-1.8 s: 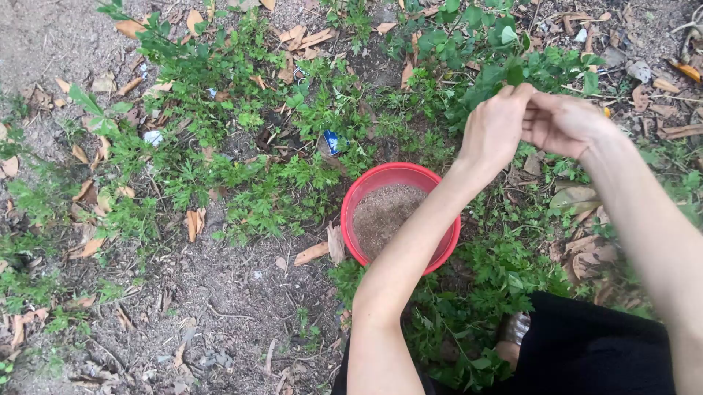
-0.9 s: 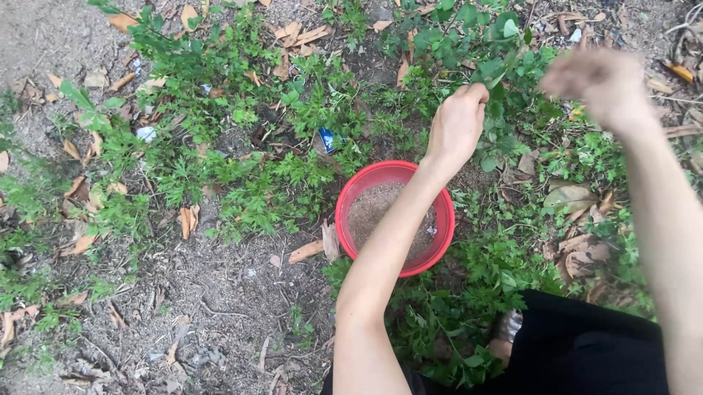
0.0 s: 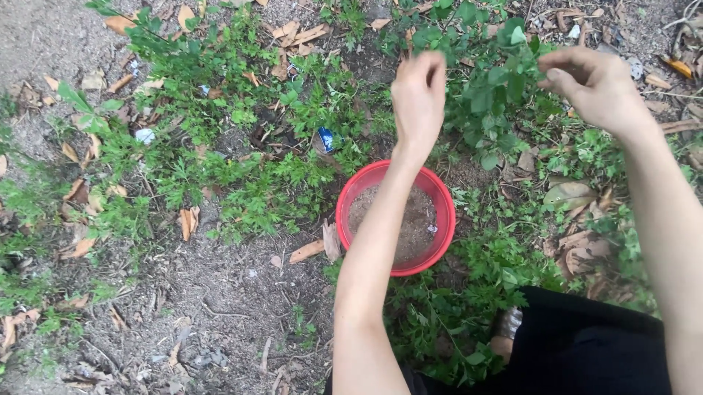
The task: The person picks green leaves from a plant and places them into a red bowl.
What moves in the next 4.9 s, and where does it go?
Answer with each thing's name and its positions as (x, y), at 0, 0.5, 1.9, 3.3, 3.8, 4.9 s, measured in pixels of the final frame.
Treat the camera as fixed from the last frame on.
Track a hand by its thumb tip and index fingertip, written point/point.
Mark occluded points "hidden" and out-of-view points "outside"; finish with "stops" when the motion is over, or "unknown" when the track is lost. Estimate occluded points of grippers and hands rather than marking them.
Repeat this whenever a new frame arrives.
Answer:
left hand: (439, 64)/(441, 59) (501, 31)/(509, 10) (514, 62)/(531, 25) (414, 207)/(413, 201) (457, 159)/(463, 161) (476, 115)/(483, 109)
right hand: (554, 72)/(544, 60) (577, 77)/(565, 70) (574, 87)/(564, 82) (573, 101)/(564, 92) (572, 94)/(559, 95) (671, 15)/(654, 15)

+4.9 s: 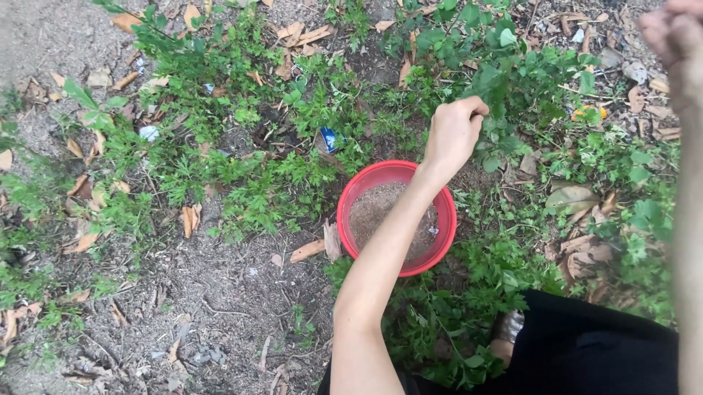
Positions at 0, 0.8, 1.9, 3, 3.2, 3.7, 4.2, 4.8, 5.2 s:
green broad-leaved plant sprig: (497, 81) (480, 75) (496, 82) (501, 75) (496, 77) (501, 74) (509, 70) (499, 75) (497, 82)
left hand: (478, 114)/(486, 107) (456, 99)/(462, 92) (470, 111)/(476, 106) (473, 112)/(480, 105) (479, 109)/(487, 102) (505, 99)/(513, 93) (516, 91)/(523, 81) (487, 99)/(493, 90) (479, 103)/(484, 93)
right hand: (677, 14)/(659, 14) (516, 72)/(500, 68) (646, 49)/(625, 49) (645, 27)/(623, 17) (653, 35)/(630, 29) (527, 81)/(511, 99) (542, 79)/(527, 77) (567, 56)/(553, 44) (563, 53)/(540, 40)

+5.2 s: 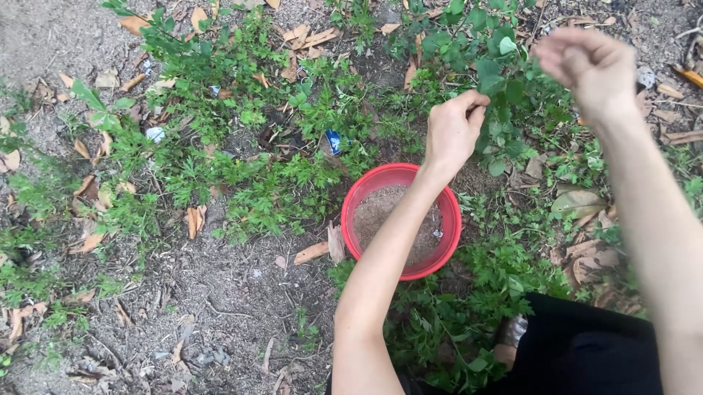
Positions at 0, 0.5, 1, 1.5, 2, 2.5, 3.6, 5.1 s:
left hand: (481, 107)/(487, 97) (479, 109)/(484, 100) (486, 110)/(491, 100) (479, 110)/(483, 99) (441, 22)/(441, 5) (548, 32)/outside (438, 180)/(441, 182) (492, 117)/(500, 112)
right hand: (566, 57)/(543, 44) (651, 44)/(630, 27) (623, 38)/(600, 20) (565, 54)/(566, 59) (584, 86)/(570, 78) (593, 86)/(579, 80) (599, 94)/(585, 89) (571, 88)/(570, 86)

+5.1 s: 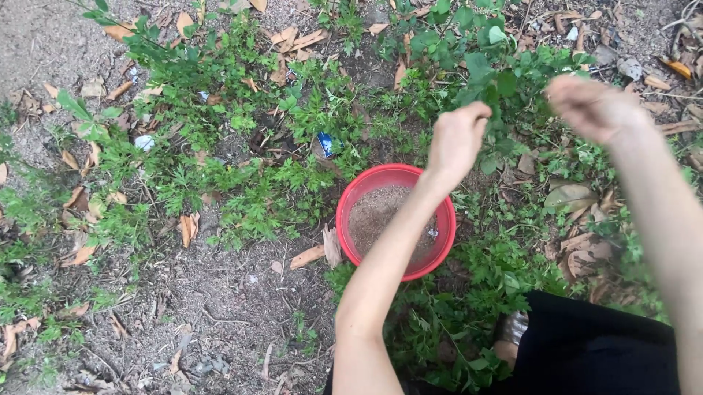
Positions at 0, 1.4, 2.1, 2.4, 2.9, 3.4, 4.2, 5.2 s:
green broad-leaved plant sprig: (491, 80) (495, 76) (498, 84) (501, 82) (498, 77) (499, 84) (505, 74) (493, 84)
left hand: (482, 116)/(490, 111) (467, 111)/(472, 104) (469, 96)/(472, 88) (466, 105)/(469, 99) (480, 108)/(484, 101) (474, 109)/(478, 101) (483, 107)/(488, 97) (492, 117)/(501, 110)
right hand: (560, 85)/(559, 84) (625, 20)/(613, 6) (572, 48)/(561, 20) (664, 19)/(638, 12) (654, 36)/(630, 38) (640, 12)/outside (559, 54)/(545, 71) (570, 63)/(547, 56)

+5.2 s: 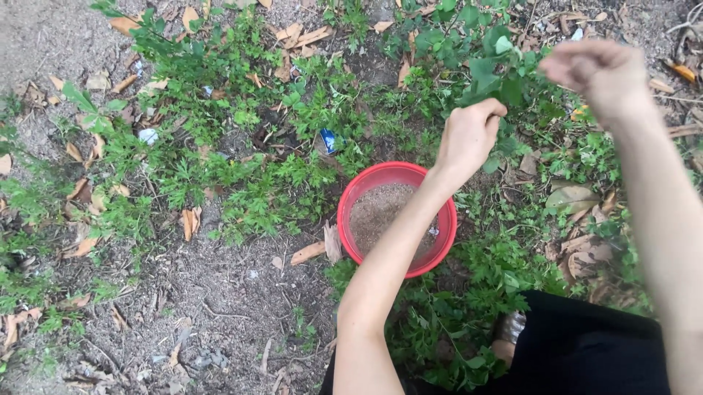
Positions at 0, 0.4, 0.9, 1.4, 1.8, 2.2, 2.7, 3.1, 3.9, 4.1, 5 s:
green broad-leaved plant sprig: (497, 82) (499, 85) (497, 76) (481, 84) (507, 81) (486, 80) stops
left hand: (494, 116)/(503, 109) (488, 124)/(496, 116) (483, 124)/(490, 118) (494, 123)/(502, 116) (482, 115)/(489, 107) (469, 112)/(477, 103) (591, 45)/(610, 3) (559, 50)/(590, 7) (431, 172)/(434, 167) (427, 204)/(429, 203) (515, 121)/(518, 119)
right hand: (573, 62)/(550, 56) (564, 38)/(550, 23) (617, 35)/(598, 23) (622, 67)/(599, 65) (546, 85)/(524, 79) (511, 87)/(499, 80) (585, 84)/(575, 82) (596, 93)/(583, 92) (578, 96)/(566, 96) (578, 95)/(567, 92) (516, 100)/(502, 108)

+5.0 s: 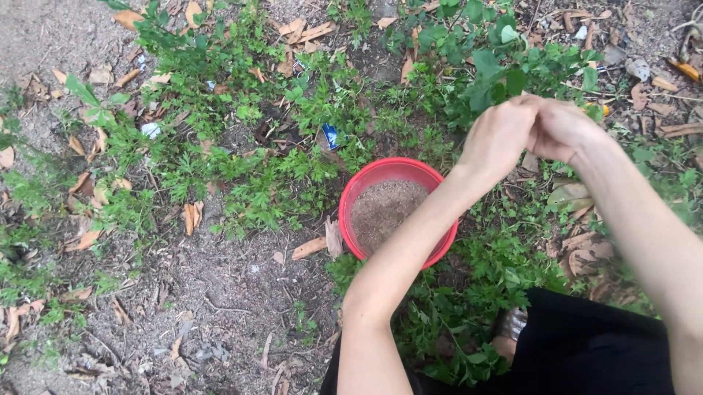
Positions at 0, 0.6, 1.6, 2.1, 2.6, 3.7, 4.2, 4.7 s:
green broad-leaved plant sprig: (499, 78) (497, 75) (496, 81) (503, 79) (499, 78) (501, 64) (507, 85) (504, 85)
left hand: (522, 118)/(524, 116) (477, 124)/(490, 118) (475, 138)/(485, 132) (480, 136)/(491, 132) (507, 117)/(515, 110) (462, 126)/(474, 119) (469, 128)/(479, 123) (475, 135)/(489, 127)
right hand: (523, 97)/(508, 106) (602, 53)/(580, 47) unknown

